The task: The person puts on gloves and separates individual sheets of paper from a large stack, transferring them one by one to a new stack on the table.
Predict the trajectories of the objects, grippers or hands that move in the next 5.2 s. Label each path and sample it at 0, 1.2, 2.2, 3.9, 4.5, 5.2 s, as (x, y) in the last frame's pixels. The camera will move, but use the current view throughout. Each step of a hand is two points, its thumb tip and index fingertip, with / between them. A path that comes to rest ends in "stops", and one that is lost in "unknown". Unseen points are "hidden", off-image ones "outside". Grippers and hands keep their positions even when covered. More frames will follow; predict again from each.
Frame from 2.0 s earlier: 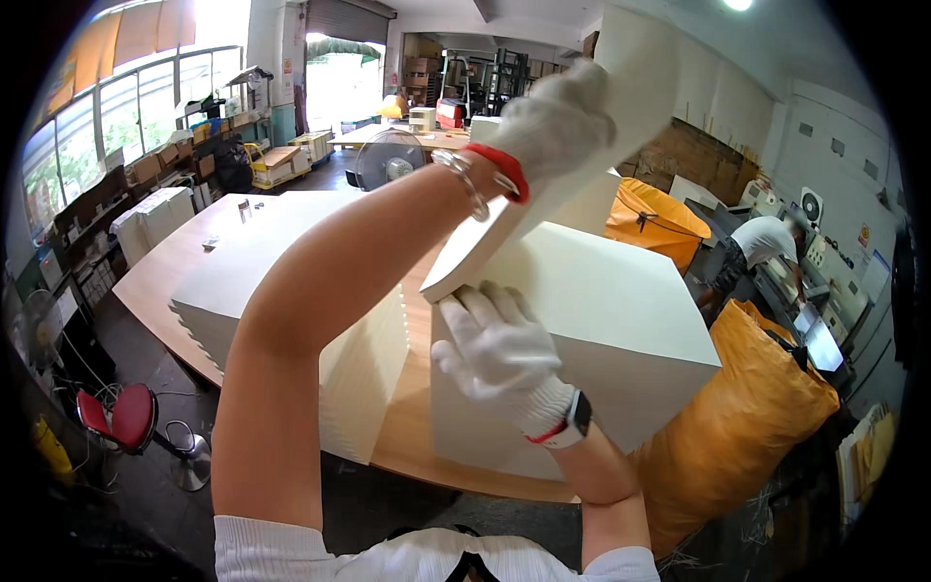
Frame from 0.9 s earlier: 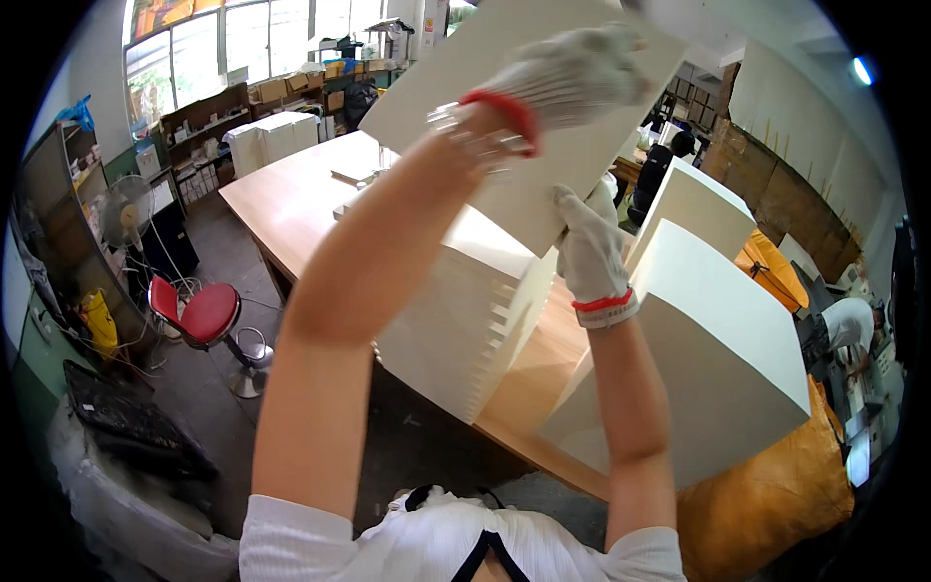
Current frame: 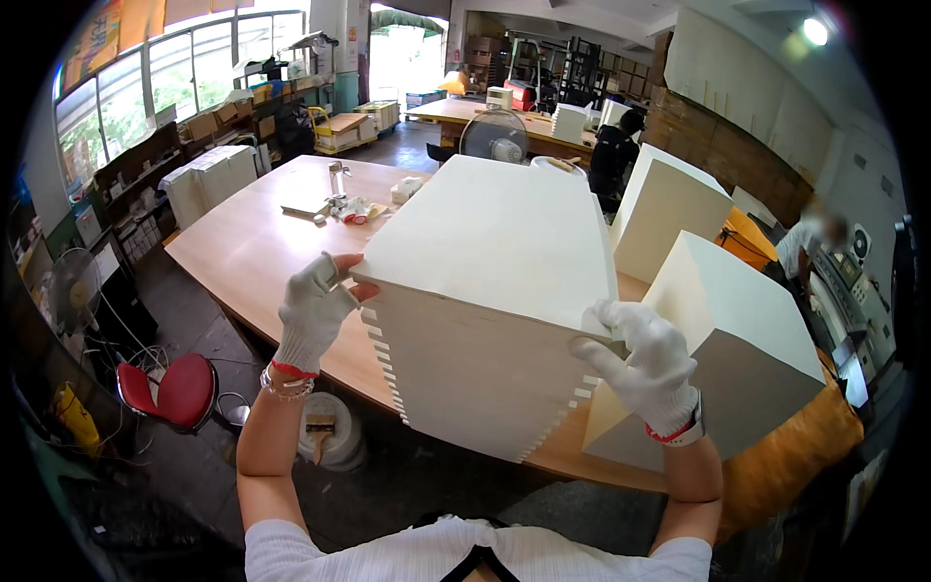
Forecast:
bundle of white paper sheets: (487, 240) (488, 240) (465, 240) (240, 178) stops
tall staggered stack of paper: (477, 349) (477, 349) (477, 349) (410, 305) (282, 238) (277, 230)
left hand: (364, 290)/(357, 258) (345, 271)/(348, 257) (335, 260)/(354, 239) (329, 390)/(356, 392) (261, 331)/(265, 322) (277, 395)/(295, 397)
right hand: (581, 347)/(603, 314) (589, 342)/(608, 317) (570, 349)/(596, 322) (489, 352)/(474, 355) (386, 291)/(375, 298) (391, 362)/(381, 365)

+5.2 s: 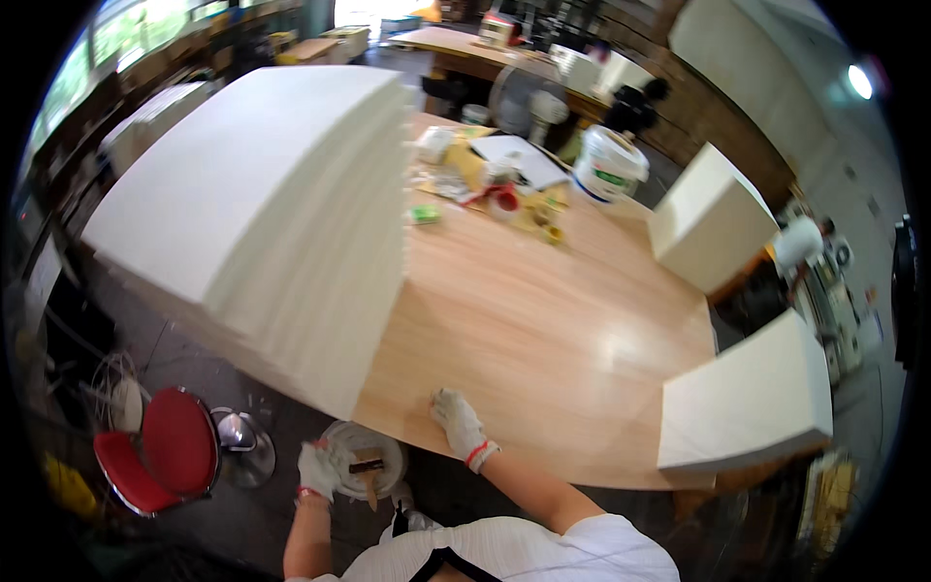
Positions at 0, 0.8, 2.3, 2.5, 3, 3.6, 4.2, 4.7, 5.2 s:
left hand: (305, 441)/(328, 438) (678, 437)/(675, 440) (816, 423)/(823, 413) stops
right hand: (460, 393)/(442, 394) (776, 490)/(767, 491) (842, 409)/(834, 419) stops

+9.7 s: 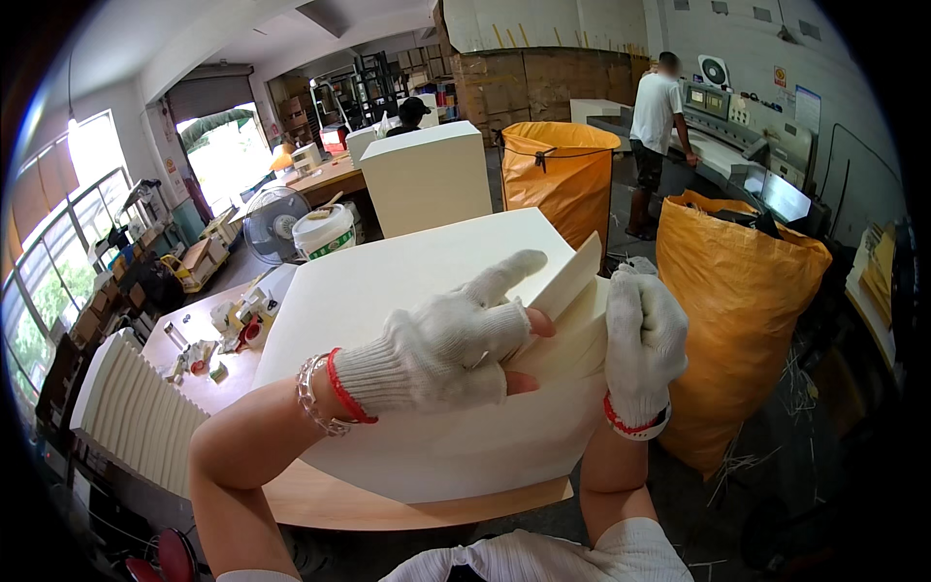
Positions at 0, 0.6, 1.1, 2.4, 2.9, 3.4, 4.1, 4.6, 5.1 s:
left hand: (509, 376)/(527, 344) (507, 374)/(537, 337) (492, 361)/(540, 341) (507, 380)/(527, 352) (513, 378)/(526, 351) (494, 366)/(530, 347) (505, 361)/(530, 343) (491, 360)/(523, 348) (503, 385)/(500, 356)

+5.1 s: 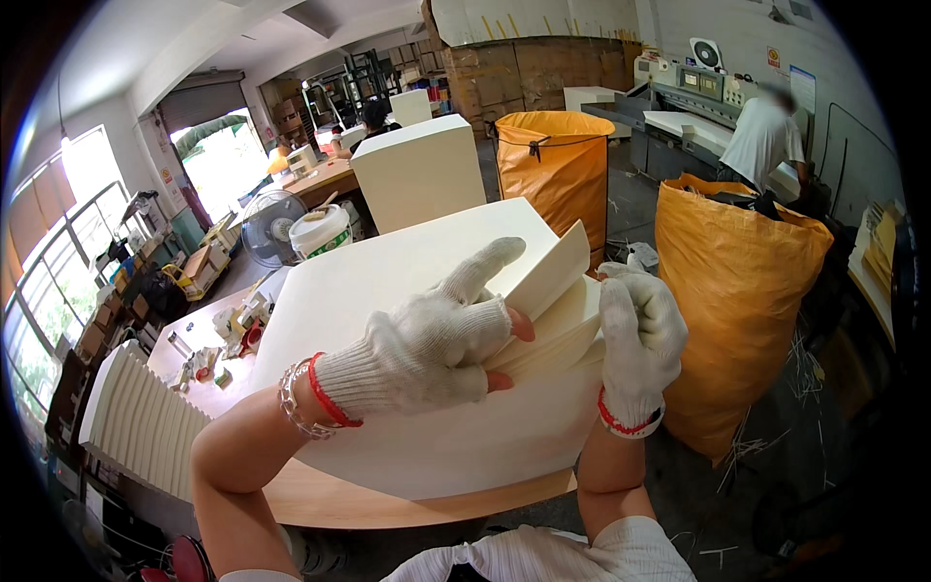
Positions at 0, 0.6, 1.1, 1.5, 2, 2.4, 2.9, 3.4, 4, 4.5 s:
bundle of white paper sheets: (407, 284) (373, 304) (197, 277) (114, 373) (309, 470) (316, 469) (308, 490) stops
bundle of white paper sheets: hidden hidden (455, 303) (455, 303) (455, 303) (455, 303) (455, 303) (455, 303) (417, 284) (417, 282)
left hand: (492, 381)/(485, 352) (492, 354)/(500, 316) (145, 193)/(150, 170) (129, 369)/(110, 362) (313, 463)/(291, 446) (287, 478)/(284, 474) (280, 461)/(268, 453) (307, 353)/(319, 330) (474, 344)/(481, 339) (486, 369)/(468, 339)
right hand: (608, 287)/(608, 300) (532, 366)/(523, 339) (283, 448)/(267, 417) (249, 483)/(234, 439) (345, 503)/(355, 486) (355, 505)/(364, 494) (352, 524)/(355, 514) (633, 317)/(642, 331) (555, 272)/(577, 294) (589, 269)/(588, 282)

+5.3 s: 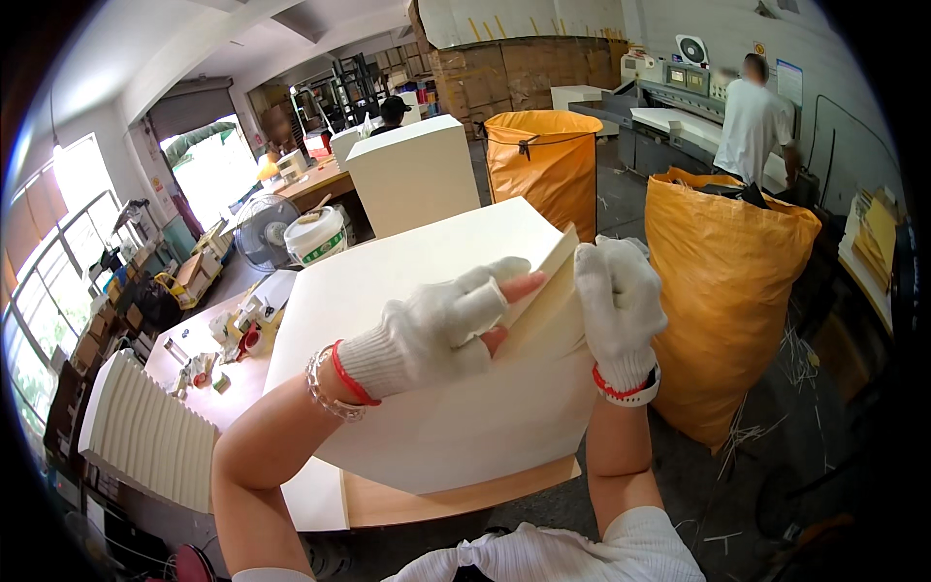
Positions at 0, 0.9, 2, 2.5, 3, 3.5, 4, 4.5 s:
left hand: (490, 351)/(504, 321) (500, 340)/(518, 316) (503, 349)/(527, 311) (503, 342)/(526, 309) (511, 351)/(526, 315) (504, 350)/(522, 322) stops
right hand: (587, 250)/(589, 267) (589, 256)/(587, 256) (587, 260)/(588, 248) (589, 258)/(587, 247) (588, 264)/(589, 247) (590, 260)/(588, 262) (590, 259)/(590, 266) (591, 257)/(593, 274)

